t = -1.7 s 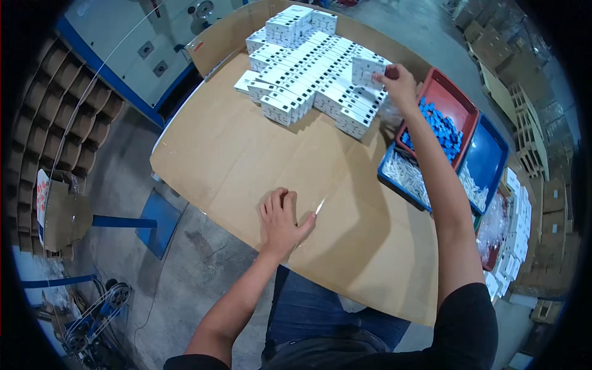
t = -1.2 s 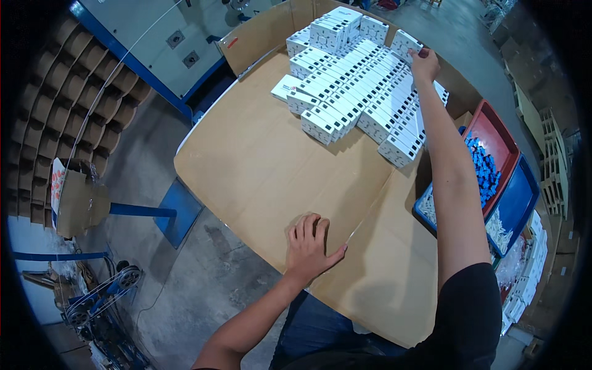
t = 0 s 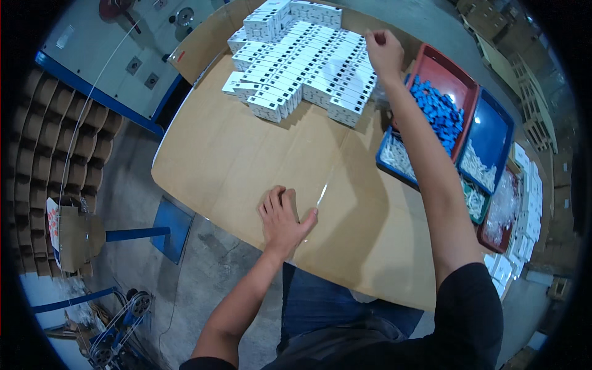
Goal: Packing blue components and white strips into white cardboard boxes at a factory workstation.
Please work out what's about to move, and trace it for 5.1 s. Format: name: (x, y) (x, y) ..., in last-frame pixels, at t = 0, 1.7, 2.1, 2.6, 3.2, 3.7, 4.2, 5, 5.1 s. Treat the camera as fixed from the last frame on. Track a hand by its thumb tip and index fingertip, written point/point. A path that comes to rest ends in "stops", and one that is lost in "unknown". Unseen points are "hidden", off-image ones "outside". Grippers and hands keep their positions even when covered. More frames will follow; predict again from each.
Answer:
small white cardboard box: hidden (502, 263) (505, 264) (520, 275) (481, 277) (437, 292) (429, 292) (421, 290) (421, 291)
left hand: (313, 212)/(292, 191) (372, 295)/(372, 298) (374, 292)/(374, 295) (373, 290)/(374, 294) (394, 292)/(398, 291) (429, 294)/(432, 289) (434, 294)/(431, 273) (425, 293)/(422, 265) (424, 293)/(422, 267)
right hand: (366, 33)/(372, 38) (504, 263)/(506, 269) (509, 264)/(506, 268) (521, 278)/(520, 279) (488, 285)/(488, 280) (455, 290)/(449, 277) (417, 317)/(444, 287) (420, 320)/(435, 283) (421, 319)/(433, 284)

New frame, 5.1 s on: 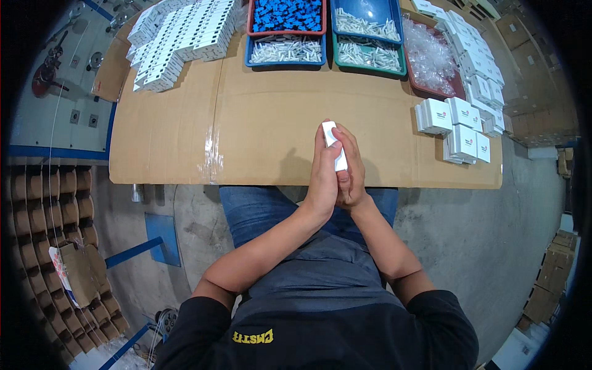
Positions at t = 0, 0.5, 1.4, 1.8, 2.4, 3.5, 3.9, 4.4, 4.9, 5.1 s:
small white cardboard box: (334, 146) (336, 150) (324, 159) (324, 156) (328, 150) (320, 152) (308, 148) (311, 141) (326, 147) (326, 149)
left hand: (333, 144)/(330, 127) (335, 147)/(333, 129) (310, 145)/(313, 121) (314, 139)/(339, 146) (323, 142)/(340, 146) (312, 147)/(331, 148) (284, 135)/(318, 141) (321, 163)/(297, 123) (314, 177)/(314, 135) (292, 148)/(294, 138)
right hand: (340, 172)/(336, 128) (349, 172)/(336, 135) (318, 178)/(315, 134) (317, 171)/(318, 133) (333, 172)/(326, 133) (334, 162)/(319, 135) (325, 169)/(322, 133) (331, 156)/(321, 137) (323, 156)/(317, 143) (318, 162)/(316, 134)

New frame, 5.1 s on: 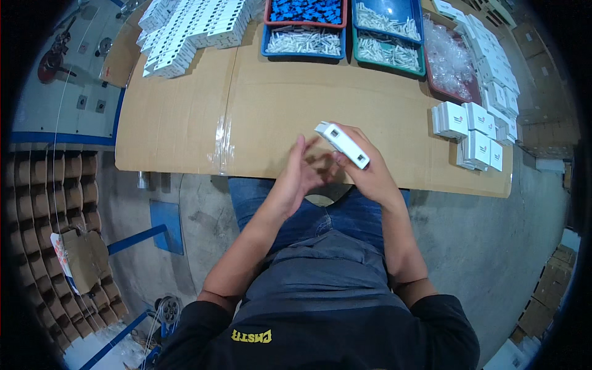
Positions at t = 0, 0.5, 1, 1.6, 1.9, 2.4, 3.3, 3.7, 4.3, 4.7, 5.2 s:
small white cardboard box: (343, 145) (309, 143) (305, 143) (303, 144) (303, 146) (306, 146) (335, 149) (333, 152) (325, 153) (323, 152) (312, 142)
left hand: (309, 142)/(310, 132) (296, 131)/(325, 134) (298, 138)/(319, 134) (293, 140)/(319, 136) (292, 142)/(317, 138) (298, 137)/(306, 129) (330, 174)/(329, 128) (318, 138)/(344, 143) (312, 147)/(333, 144) (311, 145)/(330, 142) (330, 166)/(291, 115)
right hand: (334, 158)/(334, 129) (319, 170)/(315, 139) (323, 158)/(317, 136) (317, 159)/(313, 139) (319, 159)/(313, 140) (325, 157)/(315, 138) (336, 150)/(333, 122) (321, 172)/(325, 131) (324, 176)/(323, 133) (333, 166)/(322, 132) (342, 151)/(332, 135)

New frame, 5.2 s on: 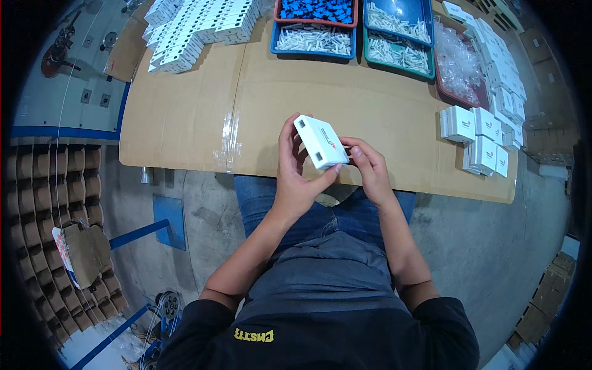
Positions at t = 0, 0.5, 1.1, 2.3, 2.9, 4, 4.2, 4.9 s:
small white cardboard box: (321, 142) (340, 149) (322, 150) (324, 152) (325, 150) (327, 162) (320, 164) (328, 160)
left hand: (339, 167)/(300, 114) (330, 164)/(311, 124) (310, 142)/(332, 143) (313, 144)/(329, 148) (333, 151)/(308, 124) (310, 139)/(334, 144) (290, 131)/(328, 145) (317, 144)/(342, 147)
right hand: (351, 152)/(341, 135) (341, 158)/(347, 126) (325, 176)/(329, 139) (335, 167)/(331, 143) (352, 145)/(341, 140) (324, 175)/(328, 143) (320, 190)/(316, 150) (329, 171)/(325, 139)

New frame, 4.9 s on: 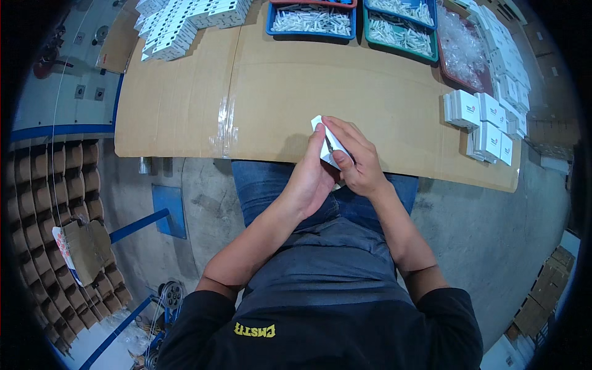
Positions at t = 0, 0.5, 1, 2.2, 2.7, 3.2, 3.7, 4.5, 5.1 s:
small white cardboard box: (329, 142) (328, 142) (331, 140) (315, 128) (335, 138) (325, 134) (320, 131) (328, 132) (330, 135)
left hand: (318, 125)/(344, 129) (318, 125)/(343, 131) (335, 163)/(320, 109) (326, 146)/(308, 112) (319, 150)/(308, 120) (308, 123)/(323, 117) (309, 121)/(328, 125) (322, 127)/(334, 121) (327, 131)/(328, 119)
right hand: (331, 154)/(326, 121) (336, 143)/(325, 120) (345, 136)/(336, 117) (336, 162)/(326, 123) (338, 159)/(344, 109) (334, 165)/(326, 117) (321, 154)/(322, 121) (338, 146)/(331, 116) (350, 142)/(331, 116)

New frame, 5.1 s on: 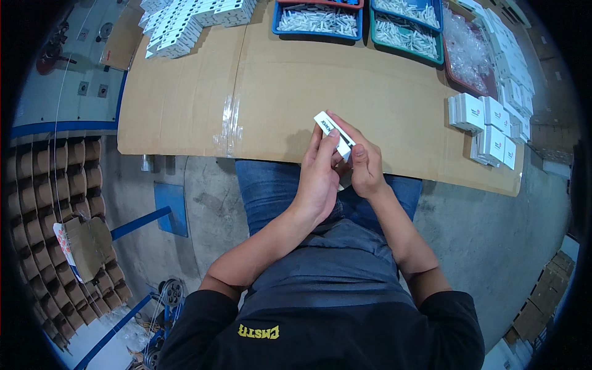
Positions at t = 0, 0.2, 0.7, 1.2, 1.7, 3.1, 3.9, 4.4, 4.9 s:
small white cardboard box: (335, 136) (340, 136) (333, 136) (340, 134) (322, 129) (347, 142) (341, 140) (335, 140) (327, 138)
left hand: (332, 132)/(333, 120) (335, 132)/(332, 119) (343, 164)/(318, 106) (329, 148)/(311, 108) (315, 122)/(332, 121) (343, 166)/(336, 117) (330, 130)/(353, 132) (309, 117)/(346, 132) (303, 121)/(353, 137)
right hand: (356, 143)/(336, 117) (363, 146)/(344, 113) (357, 138)/(344, 115) (342, 153)/(352, 111) (331, 153)/(332, 120) (339, 145)/(341, 111) (335, 156)/(340, 120) (356, 141)/(349, 118) (360, 136)/(347, 132)

